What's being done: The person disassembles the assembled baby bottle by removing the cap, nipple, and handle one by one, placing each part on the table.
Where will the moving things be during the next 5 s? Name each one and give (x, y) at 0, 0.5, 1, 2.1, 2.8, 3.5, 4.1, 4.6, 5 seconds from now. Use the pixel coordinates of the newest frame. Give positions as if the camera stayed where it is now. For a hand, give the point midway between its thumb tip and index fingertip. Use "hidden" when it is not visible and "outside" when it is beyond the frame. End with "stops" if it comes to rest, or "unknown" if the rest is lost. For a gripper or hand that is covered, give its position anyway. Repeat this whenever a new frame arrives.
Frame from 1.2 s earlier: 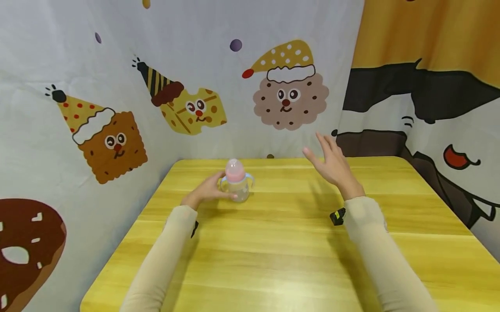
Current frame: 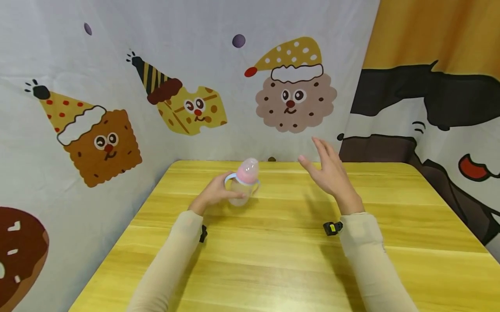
clear baby bottle body: (241, 192) (249, 176) (261, 171) (274, 174) (274, 174) (272, 171) (267, 167) stops
clear dome cap: (250, 166) (272, 161) (289, 159) (305, 155) (306, 156) (315, 152) (326, 149) (323, 172) (324, 183)
pink collar nipple with straw: (247, 175) (265, 166) (279, 164) (296, 164) (296, 165) (293, 161) (289, 156) stops
blue and white bottle handle: (245, 182) (257, 170) (270, 167) (287, 167) (288, 168) (284, 165) (279, 161) stops
left hand: (244, 186) (255, 178) (267, 174) (281, 180) (279, 182) (277, 179) (270, 174) stops
right hand: (309, 148) (298, 147) (293, 155) (301, 159) (301, 160) (312, 155) (326, 150) (322, 174) (324, 183)

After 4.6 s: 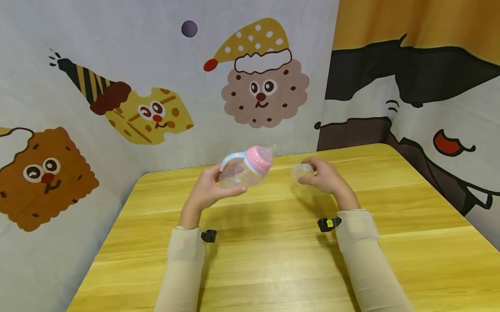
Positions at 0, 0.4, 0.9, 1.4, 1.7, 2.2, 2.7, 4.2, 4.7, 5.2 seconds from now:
clear baby bottle body: (238, 172) (238, 173) (239, 174) (243, 175) (248, 177) (253, 180) (253, 181) (256, 188) (251, 168) (258, 175)
clear dome cap: (303, 172) (306, 183) (307, 185) (305, 188) stops
pink collar nipple with straw: (261, 157) (261, 157) (262, 159) (265, 161) (272, 164) (278, 164) (277, 165) (283, 169) (272, 152) (282, 160)
blue and white bottle handle: (251, 166) (251, 166) (252, 166) (255, 167) (261, 170) (264, 167) (263, 167) (269, 176) (262, 160) (273, 165)
left hand: (243, 180) (243, 179) (243, 180) (246, 182) (252, 186) (258, 187) (258, 188) (260, 191) (255, 178) (264, 181)
right hand: (303, 171) (305, 179) (306, 177) (292, 160) (282, 163) (275, 169) (274, 170) (284, 162) (288, 148) (286, 156)

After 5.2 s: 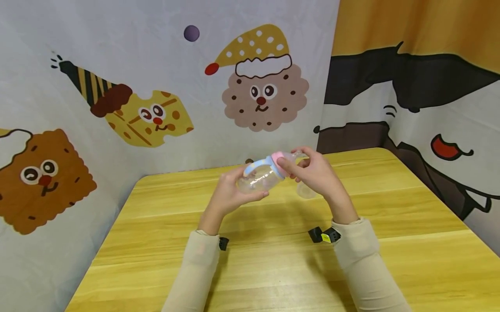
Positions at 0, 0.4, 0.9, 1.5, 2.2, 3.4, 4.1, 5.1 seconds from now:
clear baby bottle body: (259, 177) (260, 178) (258, 178) (263, 182) (263, 185) (243, 173) stops
pink collar nipple with straw: (283, 162) (283, 162) (285, 158) (290, 150) (299, 144) (301, 155) (302, 184) (293, 191)
blue and white bottle handle: (273, 167) (274, 168) (271, 169) (275, 173) (276, 177) (253, 165) stops
left hand: (265, 183) (265, 184) (263, 185) (266, 191) (265, 192) (244, 182) stops
right hand: (286, 158) (286, 158) (285, 160) (291, 156) (301, 147) (304, 159) (305, 191) (299, 198)

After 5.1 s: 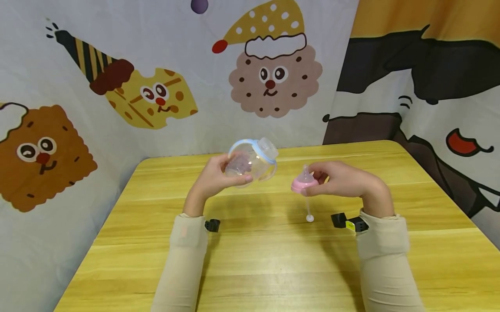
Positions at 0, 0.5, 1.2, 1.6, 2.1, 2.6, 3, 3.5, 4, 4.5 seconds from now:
pink collar nipple with straw: (305, 183) (297, 178) (290, 169) (286, 174) stops
blue and white bottle handle: (263, 153) (262, 151) (261, 152) (261, 152) (261, 152) (261, 153) (261, 152) (260, 148) (261, 148) (264, 141)
right hand: (308, 190) (299, 184) (291, 171) (287, 174) (287, 174) (289, 172) (288, 165) (270, 170) (271, 168) (276, 163)

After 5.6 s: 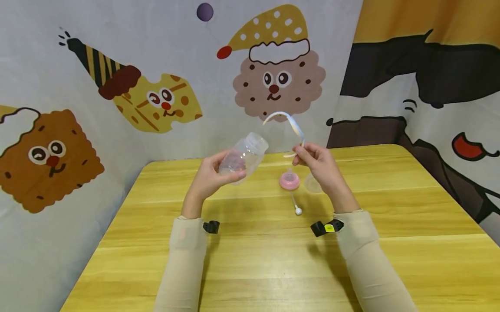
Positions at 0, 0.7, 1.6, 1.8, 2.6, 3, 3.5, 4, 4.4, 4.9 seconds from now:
clear baby bottle body: (245, 158) (243, 156) (243, 156) (243, 155) (239, 152) (231, 151) (221, 155) (217, 163) (218, 170) (218, 176)
blue and white bottle handle: (295, 127) (267, 165) (254, 180) stops
left hand: (243, 165) (242, 164) (243, 164) (242, 163) (240, 160) (233, 156) (224, 156) (219, 162) (219, 170) (218, 175)
right hand: (297, 151) (276, 175) (269, 188) (271, 192) (271, 192) (274, 189) (275, 187) stops

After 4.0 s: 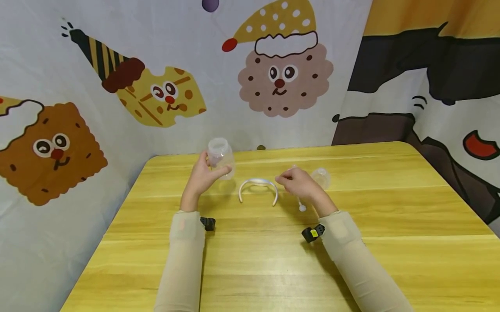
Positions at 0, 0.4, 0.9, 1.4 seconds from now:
clear baby bottle body: (221, 159) (221, 166) (222, 172) (222, 173)
left hand: (223, 158) (223, 166) (222, 171) (227, 175)

